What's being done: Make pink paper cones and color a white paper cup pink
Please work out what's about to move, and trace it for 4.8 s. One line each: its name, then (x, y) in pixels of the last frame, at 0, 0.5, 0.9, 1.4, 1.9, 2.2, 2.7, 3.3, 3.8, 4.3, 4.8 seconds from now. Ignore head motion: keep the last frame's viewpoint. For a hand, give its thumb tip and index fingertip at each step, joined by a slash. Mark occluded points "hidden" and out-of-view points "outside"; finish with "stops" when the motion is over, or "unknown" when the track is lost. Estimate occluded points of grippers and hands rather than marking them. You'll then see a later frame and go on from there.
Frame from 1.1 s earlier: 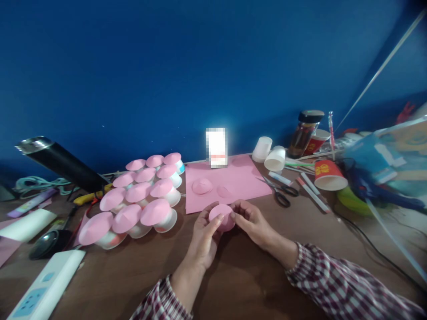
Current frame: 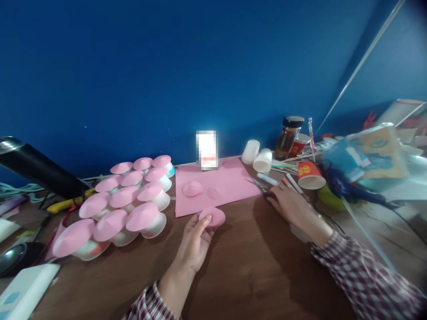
black-handled scissors: (263, 188) (267, 191) (236, 203) (230, 220) (228, 222) (227, 221) (227, 220) (229, 220) (229, 222) (228, 225) (226, 226)
right hand: (271, 196)/(271, 197) (276, 194)/(274, 194) (238, 214)/(234, 202) (232, 235)/(226, 219) (232, 239)/(226, 228) (232, 240)/(226, 229) (232, 239)/(225, 227) (232, 237)/(225, 226) (232, 235)/(224, 229) (232, 235)/(224, 233) (231, 236)/(223, 234)

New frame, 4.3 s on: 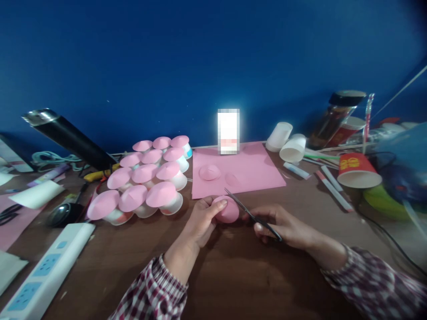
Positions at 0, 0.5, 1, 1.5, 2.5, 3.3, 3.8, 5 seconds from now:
pink paper cone: (226, 209) (227, 209) (226, 209) (227, 210) (227, 211) (226, 208) (228, 208) (238, 216)
black-handled scissors: (252, 217) (251, 217) (251, 217) (251, 218) (251, 219) (255, 209) stops
left hand: (227, 200)/(229, 201) (228, 201)/(231, 202) (229, 201)/(232, 202) (229, 201)/(232, 202) (229, 202)/(233, 202) (228, 201)/(229, 201) (231, 204)/(226, 203) (246, 217)/(237, 201)
right hand: (253, 227)/(242, 222) (253, 228)/(241, 223) (252, 229)/(242, 223) (251, 228)/(242, 223) (251, 229)/(242, 224) (258, 219)/(246, 213) (255, 225)/(245, 207) (245, 226)/(244, 198)

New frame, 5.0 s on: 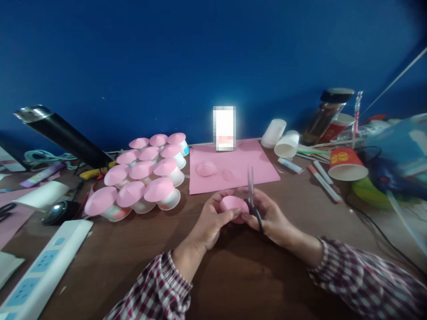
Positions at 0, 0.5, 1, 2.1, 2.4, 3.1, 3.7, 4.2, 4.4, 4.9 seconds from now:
pink paper cone: (234, 208) (220, 197) (222, 201) stops
black-handled scissors: (252, 200) (247, 203) (248, 209) (248, 211) (248, 211) (248, 211) (249, 203) (246, 209) stops
left hand: (241, 209)/(232, 194) (223, 194)/(216, 181) (226, 198)/(220, 184) (227, 200)/(221, 186) (228, 199)/(222, 186) (227, 199)/(221, 185) (224, 194)/(218, 183) (226, 194)/(218, 184) stops
right hand: (241, 217)/(240, 191) (248, 215)/(239, 207) (251, 219)/(238, 215) (250, 220)/(238, 216) (250, 220)/(238, 217) (249, 218)/(239, 217) (251, 213)/(240, 210) (247, 219)/(237, 214) stops

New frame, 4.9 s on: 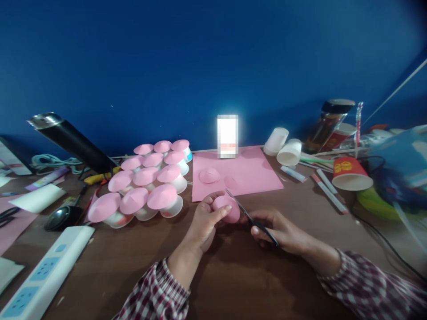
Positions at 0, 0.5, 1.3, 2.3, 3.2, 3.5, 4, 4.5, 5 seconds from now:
pink paper cone: (227, 209) (226, 209) (227, 211) (220, 202) (220, 202) (224, 203) (239, 175) (238, 166) (238, 166)
black-handled scissors: (251, 220) (251, 217) (252, 220) (261, 209) (257, 239) stops
left hand: (231, 205)/(223, 193) (230, 204)/(222, 192) (232, 206)/(224, 194) (218, 195)/(217, 191) (213, 194)/(211, 188) (218, 196)/(215, 191) (217, 195)/(217, 192) (218, 195)/(218, 192) (214, 192)/(214, 188)
right hand: (250, 229)/(239, 225) (250, 225)/(241, 222) (252, 229)/(240, 225) (258, 223)/(259, 207) (277, 252)/(254, 232) (246, 214)/(238, 198) (245, 171)/(242, 165) (238, 175)/(237, 170) (234, 196)/(230, 180)

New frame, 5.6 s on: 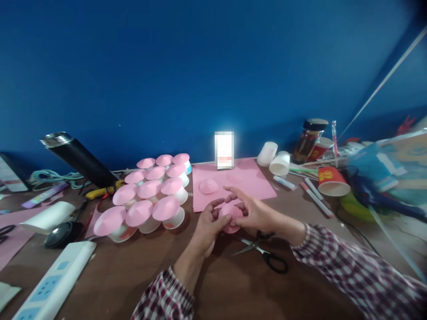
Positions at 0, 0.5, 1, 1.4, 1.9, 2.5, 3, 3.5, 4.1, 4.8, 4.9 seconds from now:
pink paper cone: (230, 217) (221, 209) (224, 212) (229, 216) (230, 216) (225, 214) (225, 219) (226, 221) (225, 220) (226, 217) (226, 216)
black-handled scissors: (256, 246) (256, 246) (256, 246) (256, 246) (256, 246) (255, 244) (257, 229) (257, 226) stops
left hand: (231, 213)/(223, 199) (221, 207)/(217, 198) (225, 210)/(220, 203) (230, 213)/(224, 205) (231, 214)/(226, 207) (225, 209)/(223, 202) (227, 213)/(224, 205) (227, 213)/(225, 205) (228, 212)/(225, 205) stops
right hand: (232, 222)/(225, 186) (255, 236)/(248, 228) (231, 211)/(232, 212) (233, 211)/(236, 219) (235, 211)/(235, 218) (265, 247)/(259, 238) (268, 223)/(264, 220) (269, 220)/(263, 215) stops

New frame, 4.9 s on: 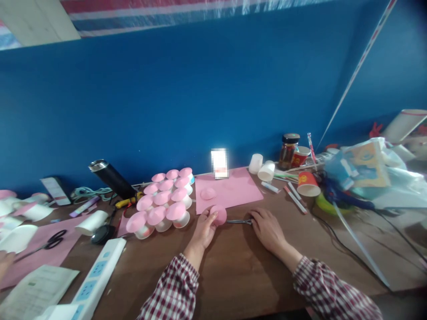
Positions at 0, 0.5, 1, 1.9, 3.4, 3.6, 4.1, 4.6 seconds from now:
black-handled scissors: (244, 221) (244, 221) (253, 220) (247, 209) (236, 205) (236, 205) (234, 220) (237, 221)
left hand: (218, 212)/(217, 206) (216, 210)/(216, 206) (217, 211)/(217, 206) (216, 210)/(216, 206) (226, 209)/(228, 209) (228, 211)/(229, 211) (221, 213)/(222, 213) (224, 214)/(226, 217)
right hand: (255, 218)/(249, 213) (254, 224)/(250, 213) (261, 225)/(260, 223) (252, 215)/(245, 211) (232, 214)/(232, 206) (233, 213)/(233, 206) (233, 232)/(230, 220) (237, 229)/(230, 228)

